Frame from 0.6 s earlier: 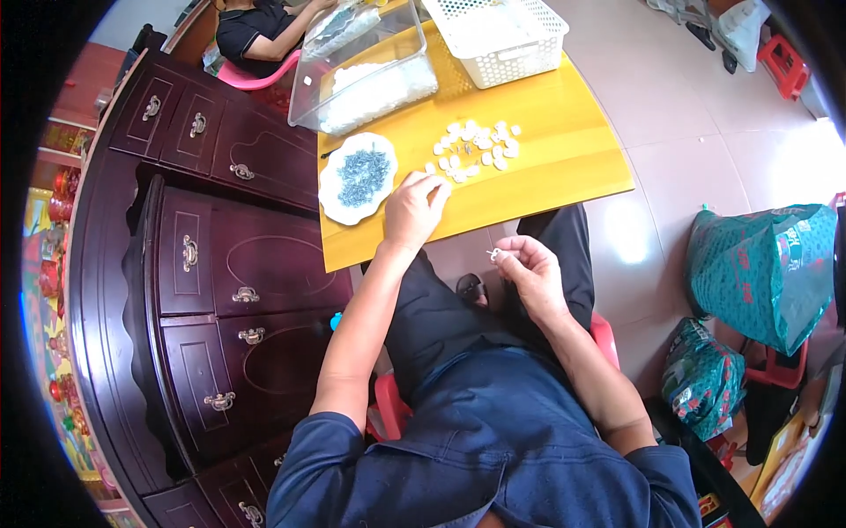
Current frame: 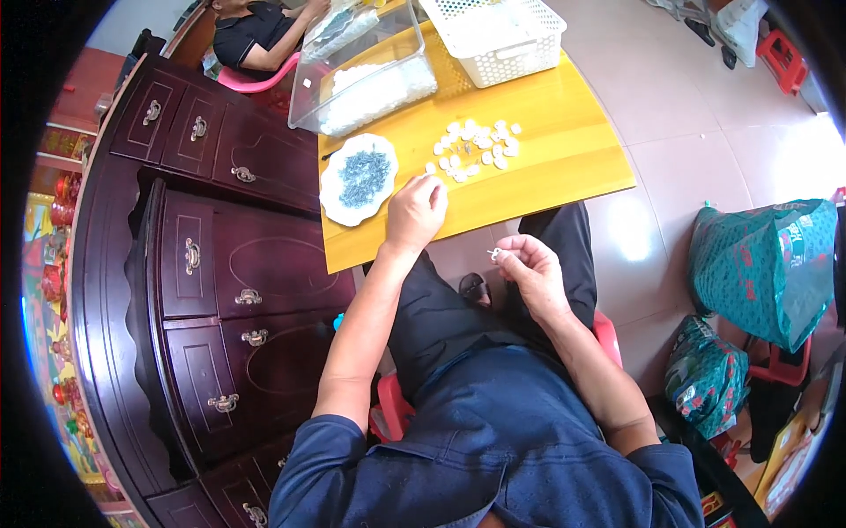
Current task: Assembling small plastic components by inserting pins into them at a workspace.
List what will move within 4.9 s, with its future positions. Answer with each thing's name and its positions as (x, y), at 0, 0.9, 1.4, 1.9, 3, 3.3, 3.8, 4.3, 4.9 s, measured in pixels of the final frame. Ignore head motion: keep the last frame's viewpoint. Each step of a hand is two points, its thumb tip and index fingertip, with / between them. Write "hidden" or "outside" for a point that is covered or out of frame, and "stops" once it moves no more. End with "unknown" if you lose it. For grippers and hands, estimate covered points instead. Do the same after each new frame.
small white plastic cap: hidden (471, 248) (481, 255) (478, 253) (481, 260) (485, 261) (485, 264) (489, 262) (496, 255)
left hand: (441, 190)/(438, 190) (472, 251)/(476, 243) (485, 261)/(486, 248) (476, 262)/(480, 243) (484, 266)/(490, 248) (486, 274)/(494, 252) (493, 271)/(491, 248) (492, 270)/(494, 250) (501, 259)/(503, 245)
right hand: (500, 252)/(499, 248) (499, 253)/(498, 248) (502, 254)/(499, 248) (500, 254)/(498, 249) (493, 260)/(490, 257) (493, 259)/(487, 262) (497, 255)/(492, 261) (500, 253)/(492, 264) (509, 247)/(500, 258)

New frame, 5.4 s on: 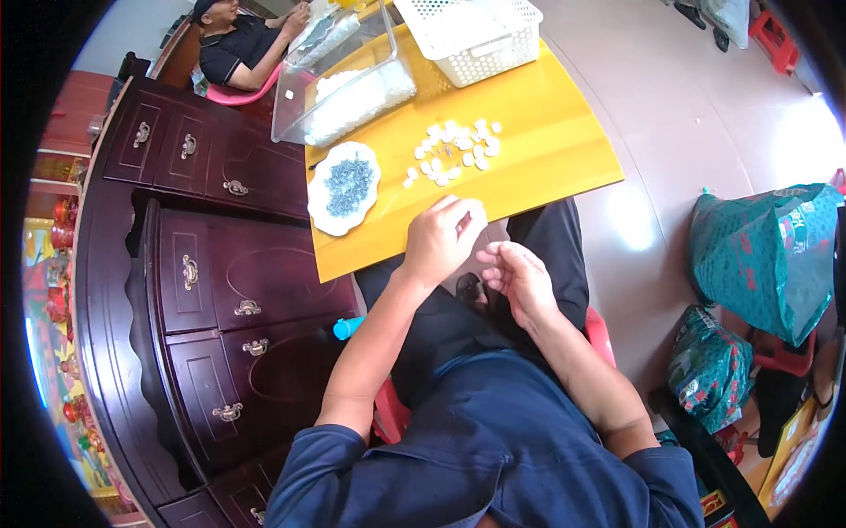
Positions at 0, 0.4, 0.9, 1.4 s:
small white plastic piece with pin: (511, 198) (539, 152) stops
small white plastic cap: (510, 198) (539, 152) stops
left hand: (483, 221)/(480, 212) (492, 190)/(494, 170) (446, 177)/(447, 163) (420, 244)/(429, 254)
right hand: (504, 244)/(491, 249) (503, 247)/(491, 251) (497, 251)/(487, 255) (523, 220)/(515, 215)

